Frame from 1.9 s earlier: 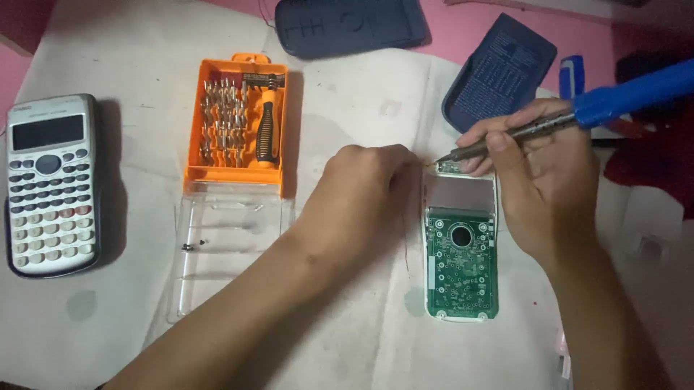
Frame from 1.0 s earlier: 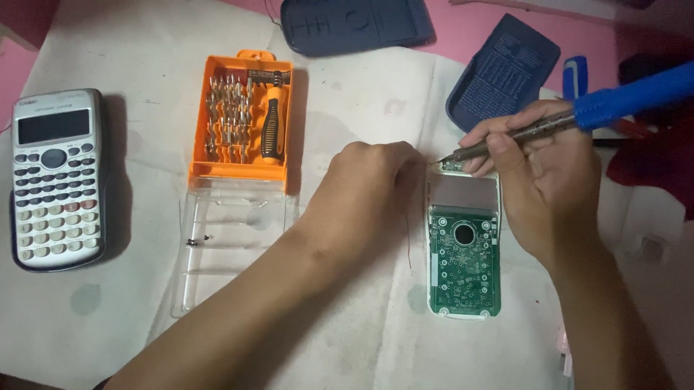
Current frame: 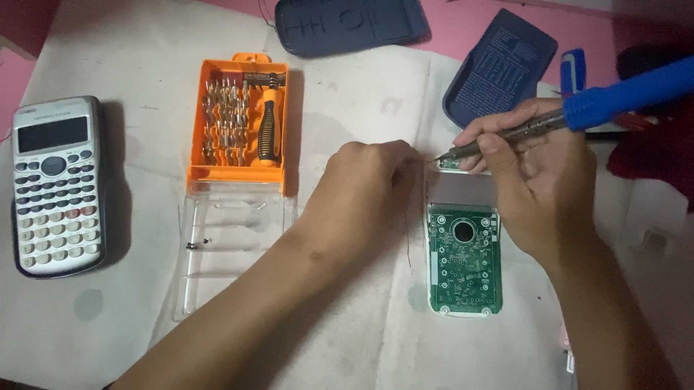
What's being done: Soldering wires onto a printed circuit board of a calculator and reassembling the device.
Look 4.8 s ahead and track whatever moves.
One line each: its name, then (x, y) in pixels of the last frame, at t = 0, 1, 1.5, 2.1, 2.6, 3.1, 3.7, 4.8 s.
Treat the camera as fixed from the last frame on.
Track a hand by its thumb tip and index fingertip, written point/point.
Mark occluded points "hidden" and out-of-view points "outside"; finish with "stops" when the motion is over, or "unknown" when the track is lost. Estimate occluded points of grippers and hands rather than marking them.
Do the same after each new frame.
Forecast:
blue-handled soldering iron: (577, 112) (575, 113) (573, 113) (573, 113) (646, 93) (688, 105) (559, 132) (560, 126)
thin red wire: (407, 223) (412, 226) (411, 217) (410, 223) (417, 227) (402, 175) (391, 156) (377, 151)
left hand: (404, 166)/(401, 192) (430, 185)/(434, 189) (419, 265)/(418, 243) (410, 255)/(415, 255) (413, 231)/(415, 241) (421, 243)/(418, 246) (402, 215)/(414, 222) (425, 221)/(423, 216)
right hand: (482, 133)/(504, 127) (480, 139)/(505, 129) (480, 137)/(503, 129) (480, 137)/(504, 128) (531, 107)/(546, 102) (545, 141)/(560, 140) (474, 173)/(492, 171) (476, 167)/(491, 162)

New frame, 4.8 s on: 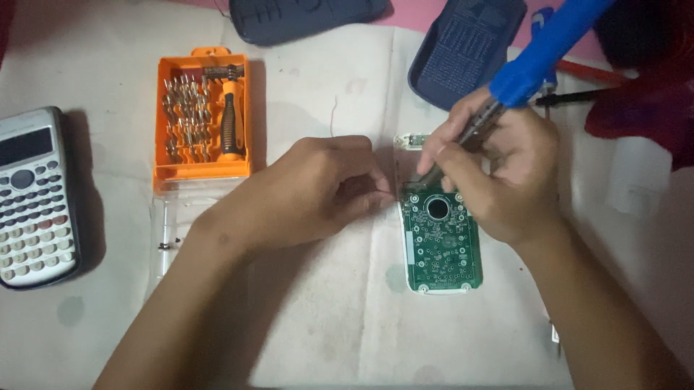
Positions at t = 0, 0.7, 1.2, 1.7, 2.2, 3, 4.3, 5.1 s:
blue-handled soldering iron: (510, 89) (549, 109) (542, 114) (521, 113) (569, 82) (539, 98) (526, 99) (524, 97)
thin red wire: (332, 134) (286, 97) (287, 104) (293, 111) (304, 114) (331, 138) stops
left hand: (388, 201)/(386, 197) (393, 147)/(394, 142) (391, 142)/(390, 136) (396, 153)/(399, 142) (400, 163)/(399, 154) (392, 197)/(384, 197) (389, 193)/(379, 192) (389, 192)/(373, 192)
right hand: (433, 141)/(445, 134) (426, 154)/(422, 139) (430, 138)/(425, 137) (429, 139)/(421, 146) (475, 86)/(463, 130) (442, 103)/(449, 162) (435, 102)/(438, 149) (433, 103)/(436, 149)

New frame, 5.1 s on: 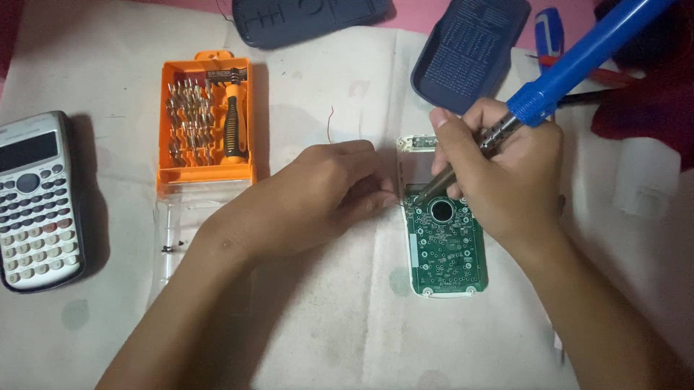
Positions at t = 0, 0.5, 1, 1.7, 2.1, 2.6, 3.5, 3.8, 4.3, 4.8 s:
blue-handled soldering iron: (528, 104) (529, 104) (529, 105) (527, 104) (528, 106) outside outside outside outside outside
thin red wire: (330, 142) (330, 141) (332, 140) (335, 139) (338, 136) (230, 117) (4, 79) (9, 85) (24, 102) (24, 102)
left hand: (392, 199)/(377, 199) (391, 198)/(376, 198) (391, 199)/(384, 196) (394, 198)/(386, 195) (390, 195)/(384, 199) (357, 157)/(365, 166) (137, 83)/(140, 96) (144, 76)/(127, 57) (228, 59)/(204, 38) outside
right hand: (436, 109)/(439, 155) (436, 109)/(440, 155) (437, 110)/(442, 160) (437, 111)/(441, 156) (438, 111)/(447, 158) outside/(688, 63) (690, 24)/(685, 65) outside/(683, 65) (679, 23)/(661, 72) (664, 28)/(648, 71)

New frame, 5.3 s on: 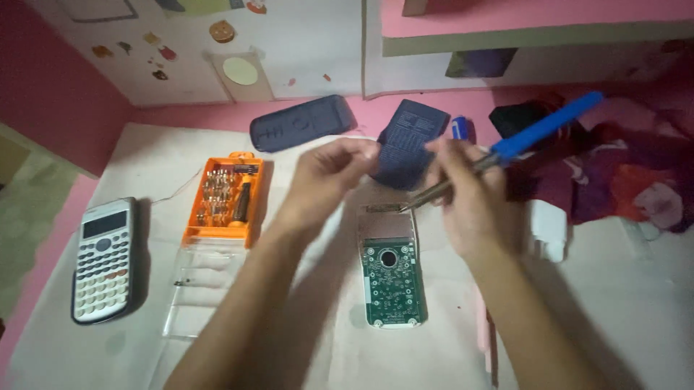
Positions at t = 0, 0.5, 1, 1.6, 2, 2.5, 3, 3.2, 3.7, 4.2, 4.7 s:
blue-handled soldering iron: (505, 149) (473, 157) (476, 157) (475, 158) (480, 152) (482, 150) (489, 151) (497, 147) (501, 145) (519, 140) (523, 143)
thin black wire: (299, 138) (388, 165) (366, 152) (359, 149) (363, 144) (367, 141) (387, 161) (409, 189) (424, 172) (433, 185) (435, 215)
left hand: (375, 157)/(378, 151) (395, 156)/(397, 156) (358, 142)/(359, 150) (331, 132)/(332, 133) (336, 132)/(330, 126) (342, 140)/(334, 135) (361, 154)/(356, 149) (380, 174)/(366, 146) (409, 193)/(408, 185) (410, 207)/(412, 203) (415, 239)/(419, 240)
right hand: (439, 138)/(431, 150) (401, 174)/(402, 181) (400, 184)/(399, 192) (402, 186)/(400, 194) (406, 178)/(401, 187) (406, 182)/(404, 180) (417, 188)/(411, 183) (426, 177)/(422, 176) (424, 169)/(422, 169) (454, 143)/(443, 143) (442, 157)/(440, 152)

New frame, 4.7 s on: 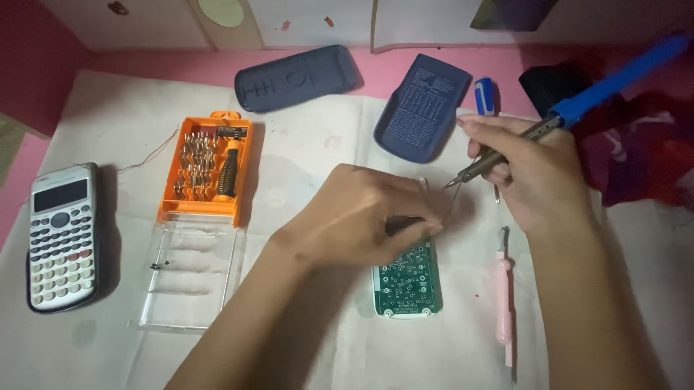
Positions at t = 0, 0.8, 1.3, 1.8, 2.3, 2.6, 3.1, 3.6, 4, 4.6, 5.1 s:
blue-handled soldering iron: (565, 113) (538, 113) (554, 111) (555, 118) (552, 125) (555, 121) (573, 110) (570, 116) (552, 110) (549, 117) (545, 114)
thin black wire: (454, 195) (466, 206) (481, 215) (471, 191) (468, 191) (466, 162) (451, 191) (449, 181) (422, 164) (385, 165) (383, 181)
left hand: (435, 224)/(438, 225) (414, 197)/(419, 171) (431, 148)/(437, 147) (402, 121)/(402, 106) (449, 151)/(454, 156) (437, 138)/(441, 162) (401, 162)/(413, 160) (405, 174)/(410, 168) (405, 164)/(405, 157) (413, 164)/(408, 157) (413, 165)/(412, 160)
right hand: (465, 126)/(461, 120) (449, 155)/(458, 159) (460, 152)/(464, 149) (472, 136)/(490, 128) (467, 143)/(488, 143) (466, 143)/(484, 141) (479, 113)/(497, 127) (472, 118)/(489, 134) (461, 131)/(476, 134) (450, 142)/(466, 141) (446, 143)/(465, 141)

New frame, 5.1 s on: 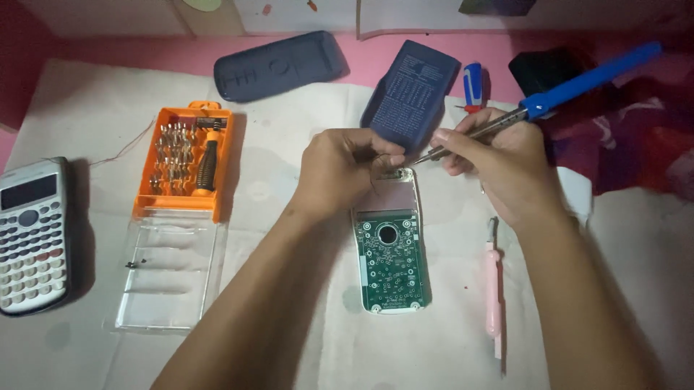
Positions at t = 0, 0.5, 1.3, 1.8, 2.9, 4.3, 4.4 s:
blue-handled soldering iron: (536, 105) (527, 110) (524, 113) (526, 113) (529, 114) (651, 111) (652, 57)
thin black wire: (372, 175) (380, 176) (384, 181) stops
right hand: (435, 135)/(455, 133) (427, 142)/(446, 139) (424, 146)/(442, 146) (427, 152)/(438, 147) (452, 133)/(483, 120) (644, 56)/(645, 86) (637, 39)/(620, 54)

